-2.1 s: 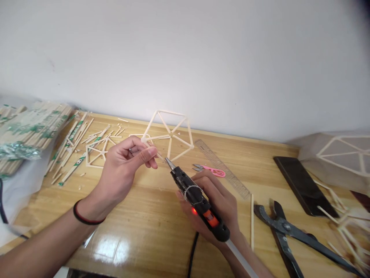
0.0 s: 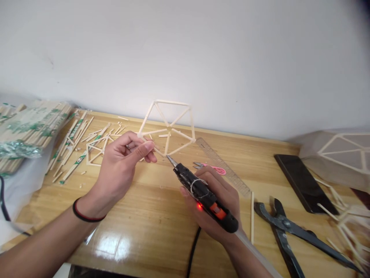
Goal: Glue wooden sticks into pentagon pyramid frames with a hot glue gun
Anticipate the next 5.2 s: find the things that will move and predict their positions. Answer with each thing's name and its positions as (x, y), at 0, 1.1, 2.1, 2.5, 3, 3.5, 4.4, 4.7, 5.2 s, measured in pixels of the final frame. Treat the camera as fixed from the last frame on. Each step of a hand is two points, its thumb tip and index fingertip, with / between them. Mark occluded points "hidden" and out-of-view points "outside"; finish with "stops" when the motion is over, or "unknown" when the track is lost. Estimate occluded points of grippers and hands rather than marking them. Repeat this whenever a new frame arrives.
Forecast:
wooden pentagon frame with spokes: (169, 127) (145, 167) (142, 183) (152, 192) (143, 182) (134, 180) (134, 175) (145, 182) (158, 190)
black and orange hot glue gun: (202, 196) (220, 191) (218, 194) (213, 196) (214, 194) (219, 190) (226, 184) (219, 169) (213, 170)
left hand: (158, 142)/(150, 149) (163, 149)/(160, 153) (169, 160)/(164, 168) (168, 167)/(167, 173) (170, 160)/(165, 167) (161, 156)/(162, 159) (161, 152)/(160, 154) (163, 156)/(161, 157) (169, 166)/(167, 167)
right hand: (184, 187)/(195, 196) (192, 197)/(205, 204) (194, 201)/(213, 207) (190, 202)/(210, 209) (191, 201)/(213, 208) unknown

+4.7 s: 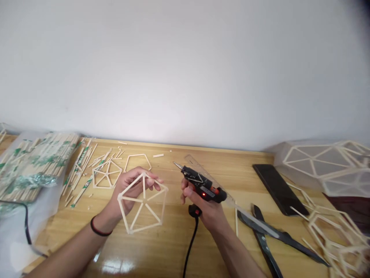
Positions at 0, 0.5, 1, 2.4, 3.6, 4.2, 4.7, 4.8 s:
wooden pentagon frame with spokes: (143, 202) (154, 207) (172, 208) (173, 168) (159, 179) (157, 178) (161, 180) (163, 180)
black and orange hot glue gun: (201, 186) (197, 187) (204, 179) (211, 182) (199, 188) (198, 187) stops
left hand: (156, 180)/(155, 180) (162, 186)/(162, 187) (161, 187)/(162, 181) (161, 183)/(160, 182) (173, 196)/(172, 197) (173, 196)/(169, 194) (174, 204)/(173, 201) (174, 204)/(174, 202)
right hand: (184, 189)/(185, 192) (177, 195)/(182, 197) (187, 186)/(193, 187) (186, 183)/(193, 189) (173, 194)/(182, 200) (174, 196)/(180, 190) (175, 201)/(181, 192) (176, 200)/(183, 191)

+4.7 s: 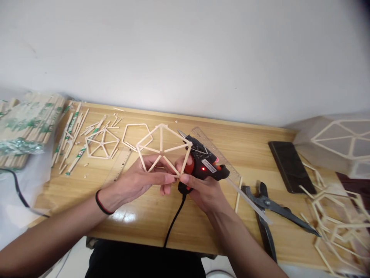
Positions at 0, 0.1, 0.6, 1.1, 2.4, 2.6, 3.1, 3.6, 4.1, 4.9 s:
wooden pentagon frame with spokes: (162, 152) (164, 151) (161, 148) (171, 148) (166, 133) (169, 135) (166, 132) (159, 131) (171, 145) (172, 146)
black and orange hot glue gun: (204, 161) (206, 160) (203, 160) (215, 156) (205, 174) (204, 174) (201, 173) (227, 169) (223, 163) (219, 161)
left hand: (177, 178)/(176, 175) (177, 178)/(177, 177) (176, 170)/(173, 172) (157, 144)/(156, 151) (156, 149)/(154, 160) (157, 151)/(155, 160) (158, 150)/(156, 162) (162, 147)/(156, 149) (172, 159)/(167, 163) (154, 140)/(154, 147)
right hand: (178, 175)/(185, 165) (180, 174)/(188, 165) (175, 167)/(179, 161) (186, 164)/(195, 158) (183, 173)/(189, 178) (182, 172)/(190, 179) (180, 171)/(190, 180) (205, 162)/(201, 166) (196, 157)/(195, 158) (189, 160)/(194, 163)

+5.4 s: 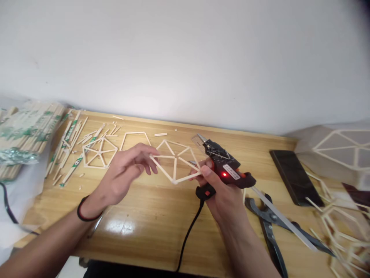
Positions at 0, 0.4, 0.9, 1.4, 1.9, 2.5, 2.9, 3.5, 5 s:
wooden pentagon frame with spokes: (176, 160) (167, 146) (167, 147) (162, 139) (156, 133) (165, 140) (166, 141) (167, 142) (163, 148)
black and orange hot glue gun: (224, 167) (227, 165) (226, 166) (216, 171) (207, 174) (201, 187) (201, 186) (200, 186) hidden
left hand: (148, 164)/(160, 157) (151, 150)/(149, 157) (143, 151)/(143, 154) (141, 148)/(140, 152) (140, 144)/(135, 148) (146, 152)/(143, 157) (146, 152)/(144, 157) (145, 154)/(144, 158) (145, 148)/(144, 158)
right hand: (199, 166)/(204, 169) (206, 165)/(208, 168) (197, 171)/(207, 168) (189, 175)/(195, 171) (182, 176)/(188, 178) (178, 181)/(189, 192) stops

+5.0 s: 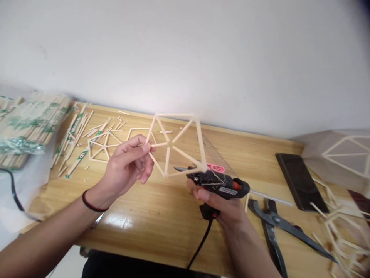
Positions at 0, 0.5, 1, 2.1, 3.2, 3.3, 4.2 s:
wooden pentagon frame with spokes: (172, 144) (177, 170) (176, 186) (133, 211) (180, 141) (182, 144) (166, 166)
black and orange hot glue gun: hidden (211, 197) hidden (204, 200) (165, 183) stops
left hand: (154, 144)/(152, 153) (158, 154)/(157, 163) (160, 161)/(159, 168) (153, 171)/(157, 180) (163, 151)/(159, 161) (166, 156)/(161, 165) (173, 168)/(167, 174)

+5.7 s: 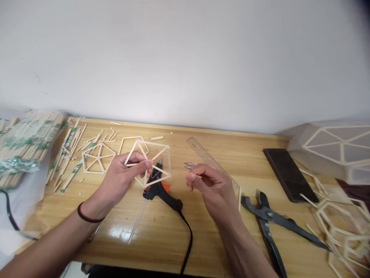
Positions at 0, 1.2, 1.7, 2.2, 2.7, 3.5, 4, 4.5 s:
wooden pentagon frame with spokes: (149, 162) (149, 162) (153, 166) (156, 172) (164, 183) (165, 198) (165, 208) (169, 227)
left hand: (154, 161)/(149, 171) (154, 162)/(150, 173) (158, 166)/(152, 175) (162, 172)/(156, 181) (171, 185)/(164, 193) (171, 197)/(160, 205) (169, 207)/(153, 213) (168, 226)/(151, 224)
right hand: (187, 171)/(191, 187) (198, 162)/(199, 179) (200, 159)/(201, 171) (191, 165)/(180, 168) (181, 172)/(181, 183) (173, 187)/(176, 177) (178, 188)/(178, 199) (196, 196)/(191, 203)

